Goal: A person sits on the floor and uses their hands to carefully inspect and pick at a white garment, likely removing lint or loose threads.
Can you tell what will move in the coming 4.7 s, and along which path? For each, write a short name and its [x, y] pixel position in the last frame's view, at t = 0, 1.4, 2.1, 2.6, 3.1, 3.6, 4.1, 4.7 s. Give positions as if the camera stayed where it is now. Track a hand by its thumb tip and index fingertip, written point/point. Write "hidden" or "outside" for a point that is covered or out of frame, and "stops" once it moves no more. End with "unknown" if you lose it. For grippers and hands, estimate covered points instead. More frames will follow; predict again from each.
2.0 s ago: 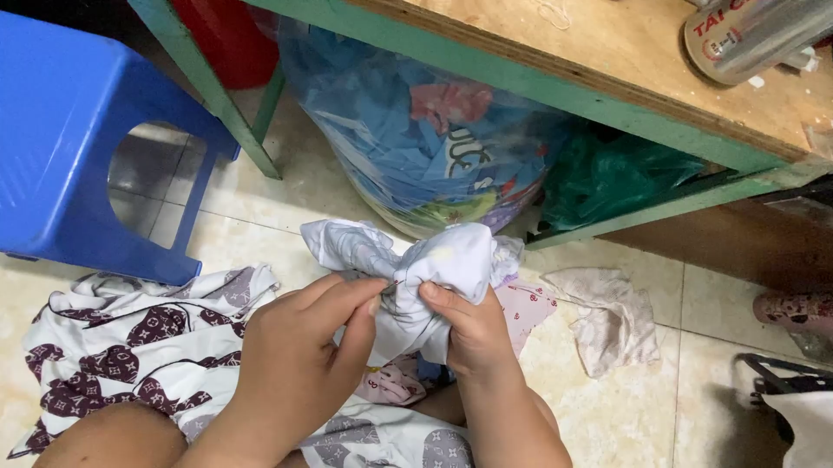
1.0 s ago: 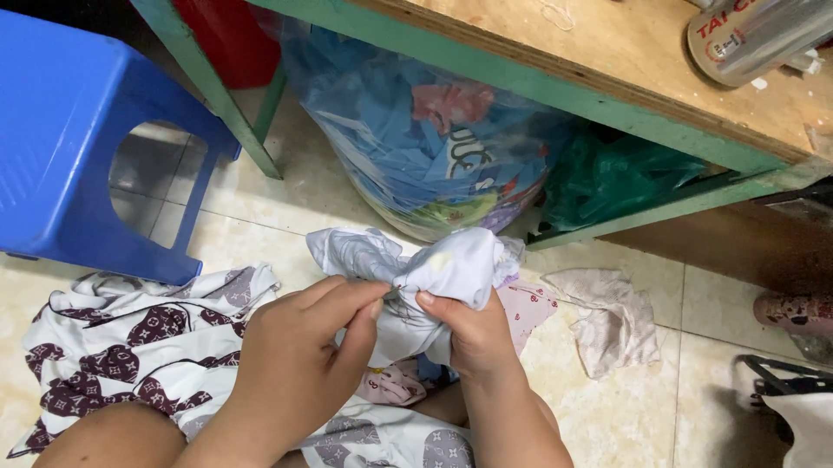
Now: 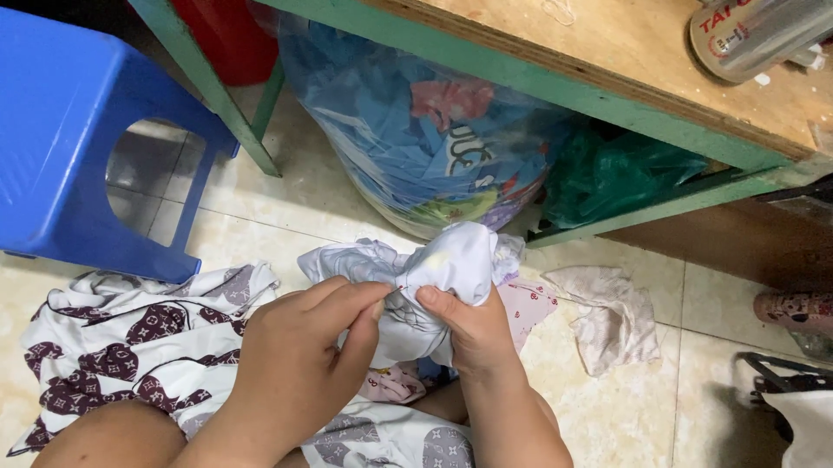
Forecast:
pale lavender-white garment: [422, 282] [421, 280] [421, 280] [417, 279] [422, 278] [415, 282] [403, 308] [415, 287]
left hand: [369, 317]/[385, 293] [366, 314]/[381, 292] [364, 315]/[383, 291] [403, 427]/[429, 420] [367, 316]/[386, 295] outside [372, 282]/[395, 271] [386, 335]/[401, 293]
right hand: [428, 296]/[435, 261] [428, 300]/[433, 260] [425, 302]/[432, 263] [424, 301]/[431, 258] [426, 301]/[433, 262] [420, 301]/[425, 263] [393, 354]/[392, 291] [405, 352]/[401, 340]

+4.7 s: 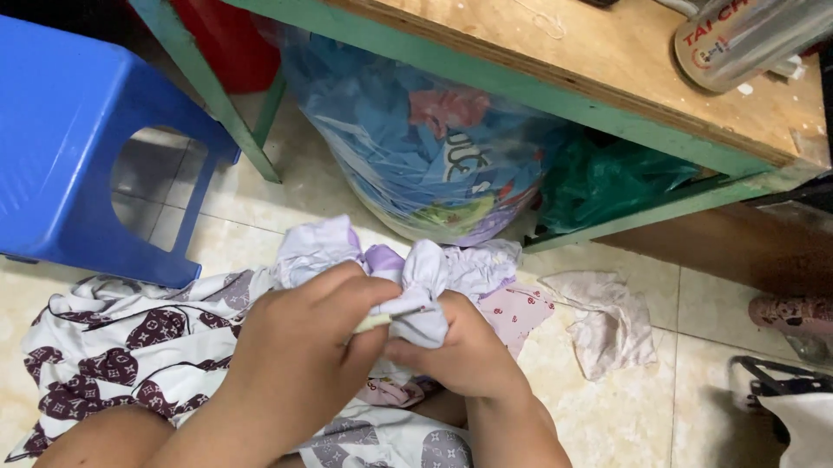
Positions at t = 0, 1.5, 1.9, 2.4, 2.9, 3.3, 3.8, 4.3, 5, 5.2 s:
left hand: [377, 335]/[390, 294] [363, 322]/[372, 303] [387, 421]/[423, 408] [359, 317]/[370, 299] [377, 409]/[405, 389] [356, 311]/[368, 293] [380, 363]/[399, 347] [361, 317]/[374, 295] stops
right hand: [397, 352]/[393, 341] [422, 298]/[411, 274] [420, 293]/[411, 274] [419, 296]/[410, 275] [420, 291]/[413, 274] [419, 298]/[412, 279] [417, 296]/[412, 280] [427, 297]/[423, 269] stops

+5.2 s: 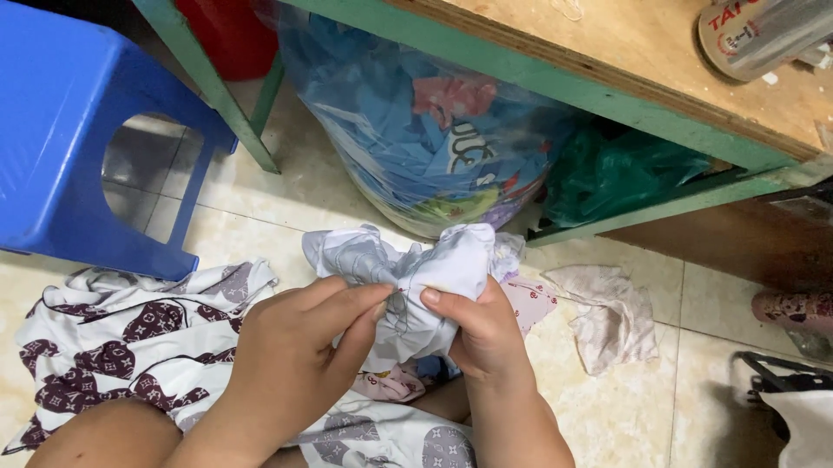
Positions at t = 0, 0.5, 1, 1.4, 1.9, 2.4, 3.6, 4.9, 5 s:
left hand: [369, 318]/[388, 294] outside [376, 314]/[391, 292] [375, 316]/[392, 295] outside/[424, 460] [376, 315]/[393, 293] [375, 313]/[393, 288] [395, 372]/[423, 346] [400, 461]/[383, 451]

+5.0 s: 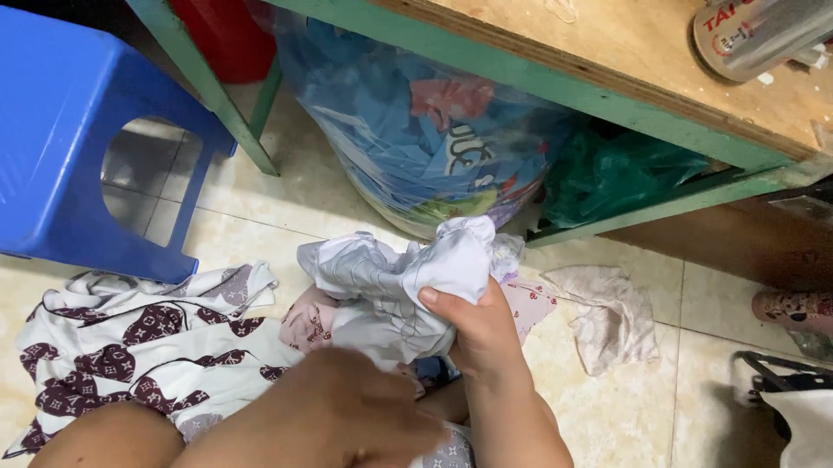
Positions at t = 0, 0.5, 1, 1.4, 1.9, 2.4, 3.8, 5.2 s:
left hand: [398, 464]/[381, 454] [373, 313]/[387, 291] [400, 393]/[427, 378] [381, 344]/[403, 317] [374, 313]/[388, 291] [391, 348]/[411, 329] [382, 327]/[401, 308] [375, 318]/[389, 296]

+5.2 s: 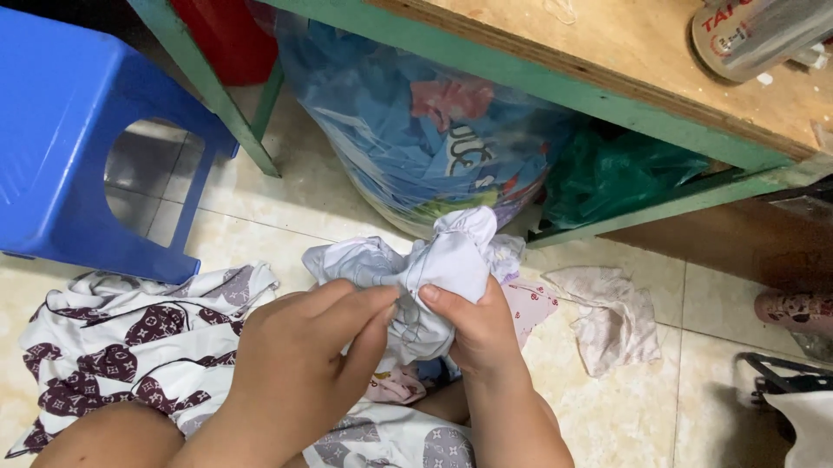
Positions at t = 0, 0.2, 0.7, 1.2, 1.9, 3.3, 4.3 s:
left hand: [377, 319]/[392, 296] [378, 311]/[389, 291] [402, 424]/[437, 418] [379, 311]/[389, 291] [378, 314]/[392, 295] [377, 323]/[389, 303] [388, 357]/[408, 334]

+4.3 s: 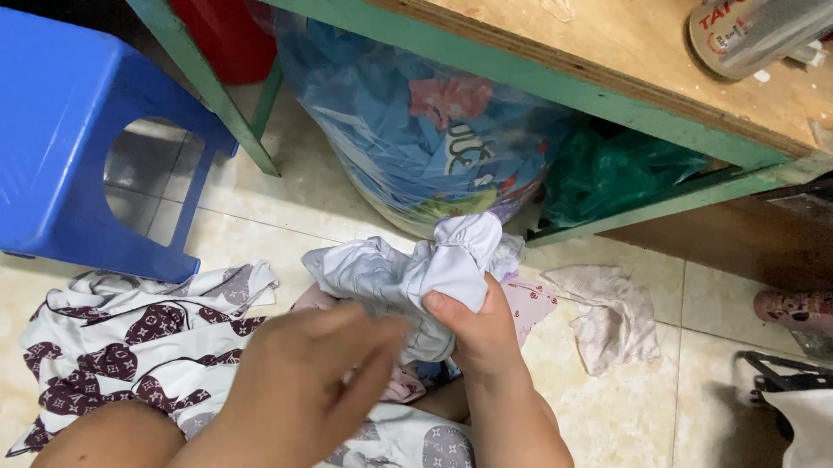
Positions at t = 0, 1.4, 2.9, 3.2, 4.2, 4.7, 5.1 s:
left hand: [386, 358]/[407, 335] [383, 342]/[401, 316] [384, 316]/[394, 298] [401, 433]/[437, 420] [407, 467]/[407, 467] [383, 314]/[396, 294] outside

